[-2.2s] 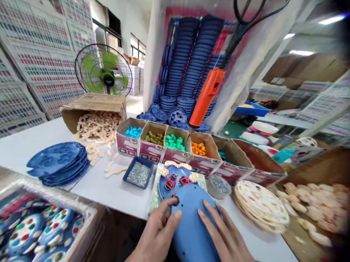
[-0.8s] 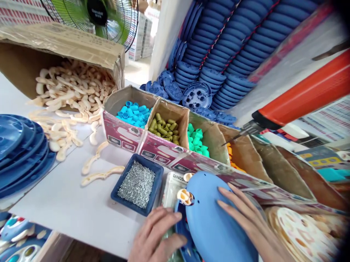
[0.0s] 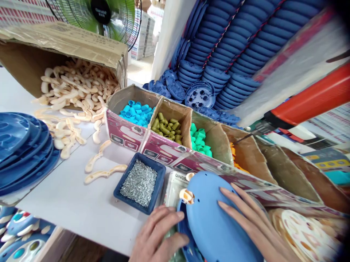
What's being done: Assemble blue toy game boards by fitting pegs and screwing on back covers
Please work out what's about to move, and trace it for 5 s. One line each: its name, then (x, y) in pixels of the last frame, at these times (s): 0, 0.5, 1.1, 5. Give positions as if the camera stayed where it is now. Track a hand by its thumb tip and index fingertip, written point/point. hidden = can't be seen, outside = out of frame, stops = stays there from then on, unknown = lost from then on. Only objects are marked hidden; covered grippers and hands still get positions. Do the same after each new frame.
light blue round back cover: (221, 222) (224, 233) (223, 243) hidden
blue game board with pegs: (187, 231) (189, 252) hidden hidden
left hand: outside/(185, 239) outside/(181, 216) outside/(208, 209) unknown
right hand: outside/(219, 209) outside/(230, 222) outside/(241, 232) unknown

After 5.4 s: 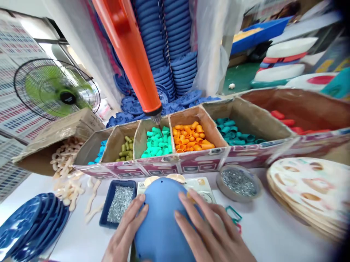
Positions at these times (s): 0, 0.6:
light blue round back cover: (163, 222) (157, 239)
left hand: (151, 254)/(148, 210) (160, 190)/(174, 178)
right hand: (182, 240)/(166, 212) (164, 252)/(155, 206)

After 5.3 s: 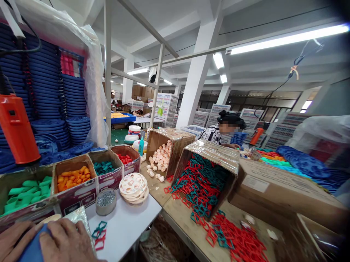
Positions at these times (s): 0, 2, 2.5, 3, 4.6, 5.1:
light blue round back cover: hidden hidden (37, 256) outside (36, 246) (31, 259)

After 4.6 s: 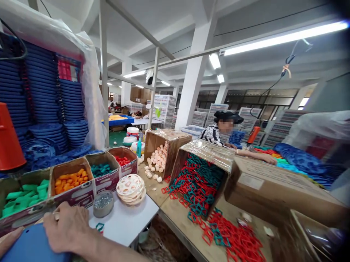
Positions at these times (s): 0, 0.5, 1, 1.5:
light blue round back cover: (34, 247) (29, 260) outside outside
right hand: (45, 219)/(58, 215) (34, 235)/(61, 217) (42, 234)/(57, 226) (37, 246)/(56, 223)

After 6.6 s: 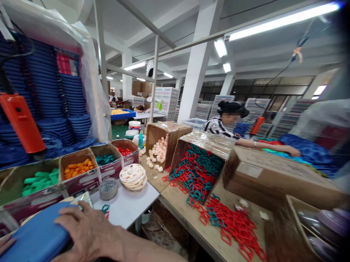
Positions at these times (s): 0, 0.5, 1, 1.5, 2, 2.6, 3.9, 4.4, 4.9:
light blue round back cover: (39, 233) (33, 241) (40, 224) (33, 209) (30, 204) (30, 199) (21, 205) (20, 208) (24, 214)
blue game board with pegs: (46, 251) outside (39, 238) (33, 218) (30, 213) (30, 209) (21, 216) (20, 219) (24, 225)
right hand: outside/(53, 217) outside/(56, 218) (35, 245)/(55, 211) (42, 213)/(44, 197) (36, 211)/(37, 194) (32, 204)/(32, 193) (27, 210)/(24, 198) (29, 213)/(29, 196) (29, 221)/(37, 201)

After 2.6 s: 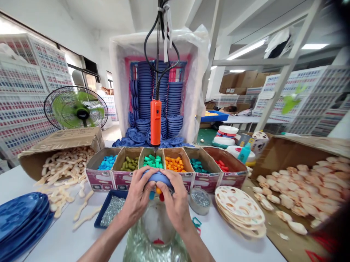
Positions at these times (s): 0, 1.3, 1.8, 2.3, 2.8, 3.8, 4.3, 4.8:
light blue round back cover: (159, 177) (156, 179) (155, 181) (157, 187) (158, 225) (160, 220) stops
blue game board with pegs: (159, 185) (156, 188) (155, 189) (157, 196) hidden hidden hidden hidden
left hand: (152, 181)/(157, 170) (152, 186)/(155, 172) (153, 188)/(154, 173) (152, 195)/(150, 178) (151, 258)/(149, 221) (156, 259)/(151, 210) outside/(152, 211) (155, 260)/(151, 213)
right hand: (161, 183)/(161, 172) (159, 186)/(158, 175) (160, 189)/(161, 175) (160, 196)/(163, 181) outside/(166, 226) (171, 253)/(169, 218) (173, 250)/(170, 217) (175, 251)/(172, 215)

